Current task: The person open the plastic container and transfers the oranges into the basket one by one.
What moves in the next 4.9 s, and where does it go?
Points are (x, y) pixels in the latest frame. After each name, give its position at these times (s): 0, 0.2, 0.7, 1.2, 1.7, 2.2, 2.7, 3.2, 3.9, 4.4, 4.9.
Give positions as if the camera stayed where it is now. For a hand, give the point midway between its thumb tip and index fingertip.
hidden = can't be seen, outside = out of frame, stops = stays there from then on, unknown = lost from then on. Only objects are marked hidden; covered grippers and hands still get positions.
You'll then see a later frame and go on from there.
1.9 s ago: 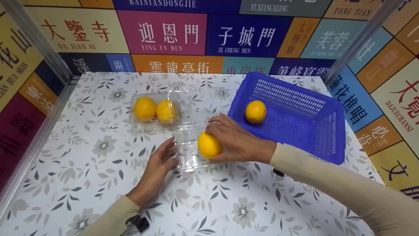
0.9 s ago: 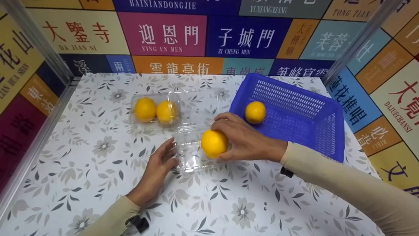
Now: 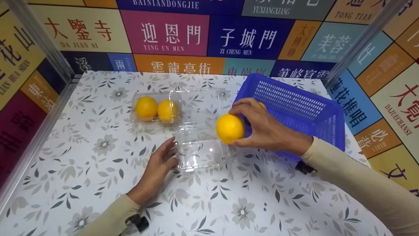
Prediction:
orange: (230, 128) (234, 126) (243, 121) (248, 116) (255, 114) (260, 114) (258, 117) (260, 118) (265, 124) (268, 128) (269, 129)
right hand: (235, 127) (239, 124) (247, 119) (251, 115) (258, 113) (263, 112) (262, 115) (263, 116) (269, 122) (271, 126) (271, 126)

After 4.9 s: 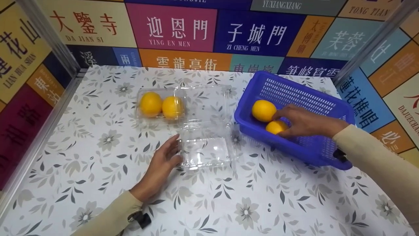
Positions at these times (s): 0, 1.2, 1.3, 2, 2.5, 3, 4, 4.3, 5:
right hand: (278, 125) (270, 109) (270, 109) (266, 110) (263, 112) (258, 116) (238, 142) stops

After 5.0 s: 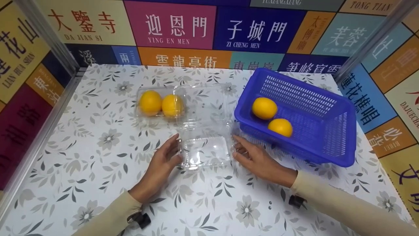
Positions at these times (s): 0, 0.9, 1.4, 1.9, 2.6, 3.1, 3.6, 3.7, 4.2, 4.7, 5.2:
empty clear plastic clamshell container: (204, 130) (185, 133) (161, 133) (135, 134) (101, 138) (96, 138) stops
left hand: (185, 142) (166, 149) (142, 150) (119, 153) (90, 157) (72, 152) (60, 136) (66, 131) (96, 116) (135, 115) (162, 117)
right hand: (237, 141) (220, 145) (196, 142) (175, 139) (148, 135) (153, 131) (167, 130) (169, 130) (175, 130) (178, 127) (179, 124)

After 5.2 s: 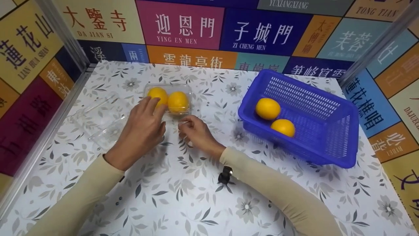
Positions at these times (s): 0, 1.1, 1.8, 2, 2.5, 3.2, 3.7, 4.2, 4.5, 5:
clear plastic clamshell container with two oranges: (168, 100) (167, 100) (167, 99) (171, 101) (182, 104) (196, 108) (203, 113) (205, 116) (207, 120) (209, 124)
left hand: (168, 112) (171, 102) (172, 103) (175, 102) (189, 106) (206, 112) (211, 116) (214, 121) (214, 124) (218, 130)
right hand: (184, 120) (183, 117) (182, 117) (183, 117) (192, 117) (206, 122) (213, 127) (215, 131) (217, 135) (219, 140)

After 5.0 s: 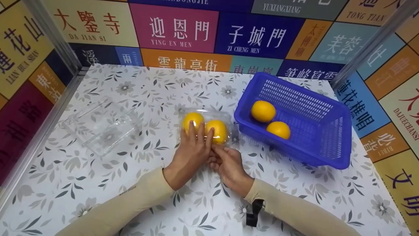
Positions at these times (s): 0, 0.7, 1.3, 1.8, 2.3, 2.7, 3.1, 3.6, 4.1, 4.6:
clear plastic clamshell container with two oranges: (205, 128) (208, 133) (210, 135) (207, 137) (204, 139) (204, 139) (204, 139) (205, 140) (206, 137) (204, 132)
left hand: (215, 134) (217, 138) (217, 139) (216, 140) (208, 141) (210, 140) (210, 140) (207, 139) (206, 122) (190, 96)
right hand: (215, 143) (219, 150) (220, 154) (219, 157) stops

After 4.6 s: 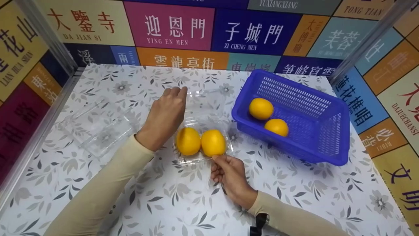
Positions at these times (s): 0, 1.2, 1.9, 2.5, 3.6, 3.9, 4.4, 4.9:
left hand: (187, 95) (179, 105) (178, 117) (178, 123) (180, 135) (180, 138) stops

